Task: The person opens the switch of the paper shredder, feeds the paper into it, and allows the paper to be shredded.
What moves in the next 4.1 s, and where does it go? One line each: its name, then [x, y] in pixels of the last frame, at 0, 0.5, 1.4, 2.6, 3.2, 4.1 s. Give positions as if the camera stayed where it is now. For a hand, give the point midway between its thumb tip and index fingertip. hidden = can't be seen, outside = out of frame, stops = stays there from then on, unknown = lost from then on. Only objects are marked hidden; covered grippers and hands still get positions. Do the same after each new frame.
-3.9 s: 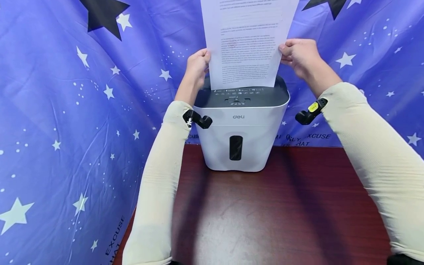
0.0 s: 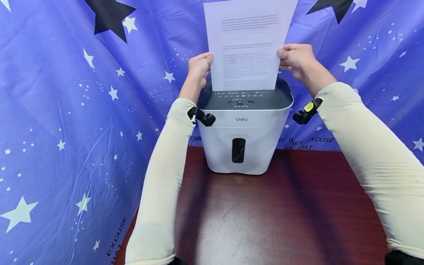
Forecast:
printed white paper sheet: hidden [246, 51] [245, 76] [245, 76] [245, 76] hidden

